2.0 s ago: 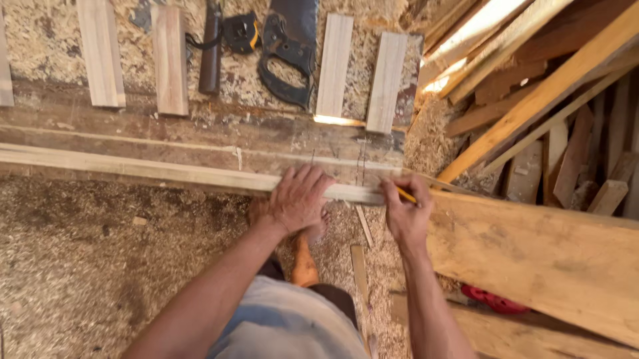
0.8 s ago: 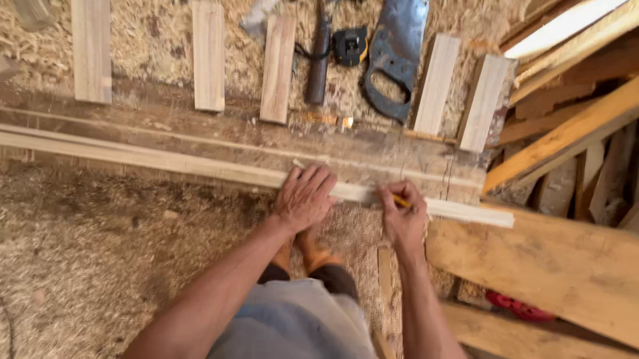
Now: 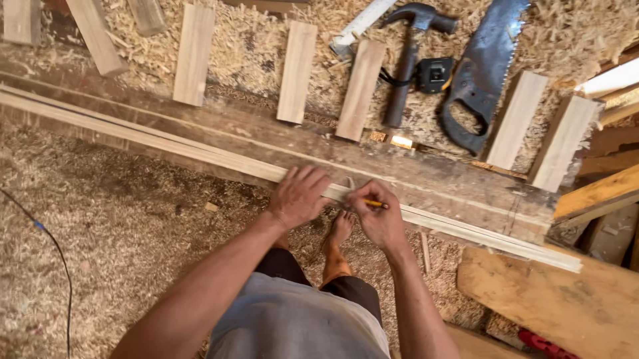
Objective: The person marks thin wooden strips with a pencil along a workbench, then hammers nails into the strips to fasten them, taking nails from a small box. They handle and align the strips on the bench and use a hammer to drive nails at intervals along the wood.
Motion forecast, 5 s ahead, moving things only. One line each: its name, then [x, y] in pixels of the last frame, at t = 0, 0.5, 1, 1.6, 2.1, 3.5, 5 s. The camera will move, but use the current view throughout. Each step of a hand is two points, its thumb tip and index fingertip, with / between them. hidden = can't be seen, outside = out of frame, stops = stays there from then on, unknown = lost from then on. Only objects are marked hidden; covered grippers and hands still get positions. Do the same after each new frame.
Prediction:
yellow pencil: [374, 203] [385, 208] [382, 209] [300, 181] [321, 189] [190, 153] [86, 124]
long thin wooden strip: [285, 178] [275, 181] [271, 179] [243, 171] [207, 162] [127, 141] [59, 121]
long thin wooden strip: [287, 172] [276, 174] [271, 172] [245, 164] [207, 154] [128, 134] [60, 114]
left hand: [329, 201]/[330, 175] [342, 205]/[342, 187] [339, 208]/[342, 184] [262, 182]/[263, 162] [262, 186]/[262, 160] [132, 150]/[131, 117] [77, 131]/[76, 112]
right hand: [355, 198]/[353, 203] [369, 199]/[366, 204] [365, 195]/[365, 201] [282, 174]/[283, 180] [304, 175]/[305, 181] [179, 139]/[177, 146] [75, 119]/[75, 124]

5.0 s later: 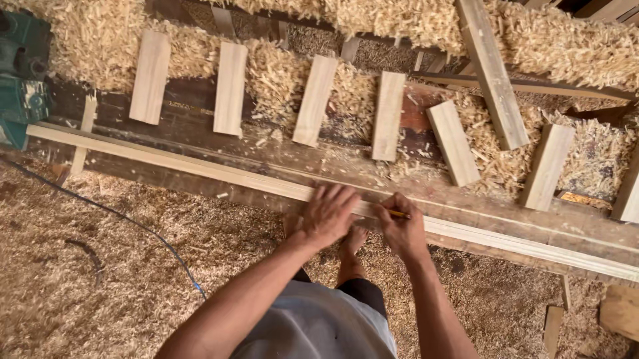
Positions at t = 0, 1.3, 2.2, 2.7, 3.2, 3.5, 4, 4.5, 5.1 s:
yellow pencil: [396, 213] [333, 193] [262, 178] [255, 175] [218, 172] [224, 171] [253, 178] [191, 161] [177, 151]
long thin wooden strip: [334, 203] [306, 194] [277, 190] [239, 178] [241, 182] [264, 188] [259, 187] [243, 182] [229, 180]
long thin wooden strip: [334, 196] [307, 187] [278, 183] [243, 170] [244, 175] [267, 181] [265, 180] [248, 174] [235, 172]
left hand: [352, 212]/[354, 195] [285, 194]/[283, 177] [227, 178]/[224, 160] [160, 162]/[152, 140] [173, 168]/[169, 151] [186, 171]/[183, 152] [175, 173]/[168, 149] [162, 170]/[157, 151] [126, 160]/[118, 138]
right hand: [380, 208]/[381, 213] [314, 183]/[317, 192] [244, 166]/[247, 175] [239, 161]/[242, 170] [199, 162]/[203, 170] [208, 157]/[209, 165] [240, 164]/[237, 171] [174, 153]/[174, 159] [159, 148]/[167, 155]

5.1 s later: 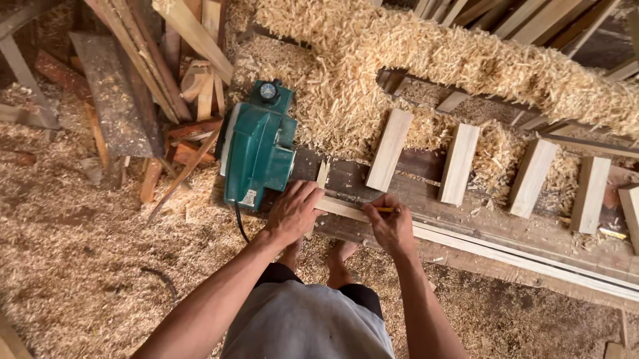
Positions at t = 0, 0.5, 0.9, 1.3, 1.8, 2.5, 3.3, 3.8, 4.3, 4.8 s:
yellow pencil: [385, 209] [407, 223] [502, 279] [626, 334] hidden hidden hidden hidden hidden hidden
long thin wooden strip: [459, 245] [474, 249] [545, 275] outside outside outside outside [631, 278] [568, 263] [624, 292]
long thin wooden strip: [459, 237] [470, 236] [506, 237] [577, 247] [550, 234] [522, 253] [508, 238] [504, 233] [482, 220] [524, 241]
left hand: [323, 212]/[318, 192] [320, 211]/[320, 193] [390, 236]/[397, 210] [498, 258]/[511, 241] [514, 244]/[518, 232] [515, 273]/[517, 246] [567, 267]/[571, 250] [620, 281]/[620, 257] [584, 274]/[604, 255] [601, 264]/[596, 247]
right hand: [367, 205]/[370, 212] [390, 207]/[387, 211] [508, 269]/[486, 262] outside/[604, 309] outside/[633, 334] outside outside outside outside outside

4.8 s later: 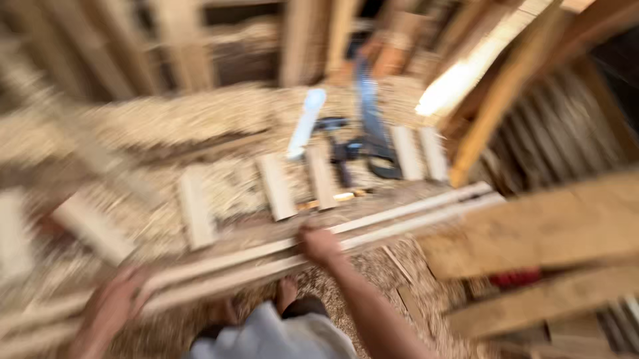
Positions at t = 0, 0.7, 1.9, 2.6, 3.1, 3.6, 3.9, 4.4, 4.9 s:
long thin wooden strip: [250, 276] [200, 286] [80, 316] [118, 313] outside stops
long thin wooden strip: [245, 256] [198, 272] [92, 297] [121, 296] outside stops
claw hammer: [337, 152] [337, 152] [337, 152] [337, 152] [337, 152] [337, 152] [335, 144] [336, 149] [276, 122]
left hand: [153, 279]/[155, 262] [180, 291]/[172, 272] [111, 318]/[106, 288] [113, 326]/[104, 287] [121, 289]/[113, 267] [198, 247]/[193, 225] [241, 246]/[241, 224] [239, 248]/[240, 229] [174, 240]/[166, 216]
right hand: [300, 243]/[303, 239] [300, 246]/[300, 235] [183, 245]/[179, 240] [179, 263]/[172, 259] [171, 257]/[167, 251] [289, 188]/[288, 182] [335, 166]/[339, 159] [341, 175]/[352, 170] [280, 165]/[284, 165]

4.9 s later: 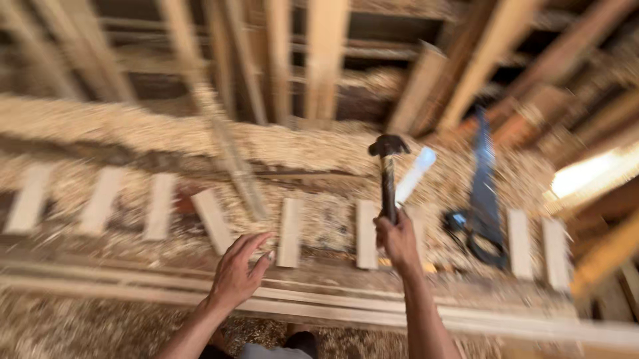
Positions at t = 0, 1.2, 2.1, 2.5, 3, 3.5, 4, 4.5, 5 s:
claw hammer: [387, 179] outside outside outside outside outside outside outside outside
left hand: [267, 259]/[268, 234] outside outside outside outside outside outside outside outside
right hand: [378, 220]/[381, 220] outside outside outside outside outside outside outside outside

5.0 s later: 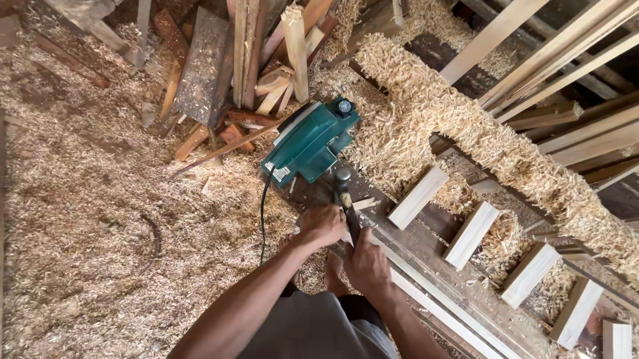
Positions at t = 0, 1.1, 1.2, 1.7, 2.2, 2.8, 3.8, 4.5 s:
claw hammer: [348, 207] [351, 198] [353, 199] [361, 199] [364, 199] [370, 204] [360, 214] [373, 209]
short thin wooden stick: [359, 205] hidden hidden [353, 223] [345, 211] [342, 211] [354, 211] [342, 216]
left hand: [336, 222]/[331, 225] [339, 207]/[341, 203] [342, 207]/[340, 210] [329, 204]/[330, 209] [322, 199]/[325, 199] [322, 218]/[314, 229] [346, 224]/[339, 234] [314, 220]/[322, 223]
right hand: [350, 241]/[363, 236] [366, 223]/[374, 224] [356, 237]/[365, 237] [371, 215]/[373, 218] [365, 226]/[372, 232] [363, 231]/[379, 227] [348, 246]/[362, 240] [364, 237]/[365, 238]

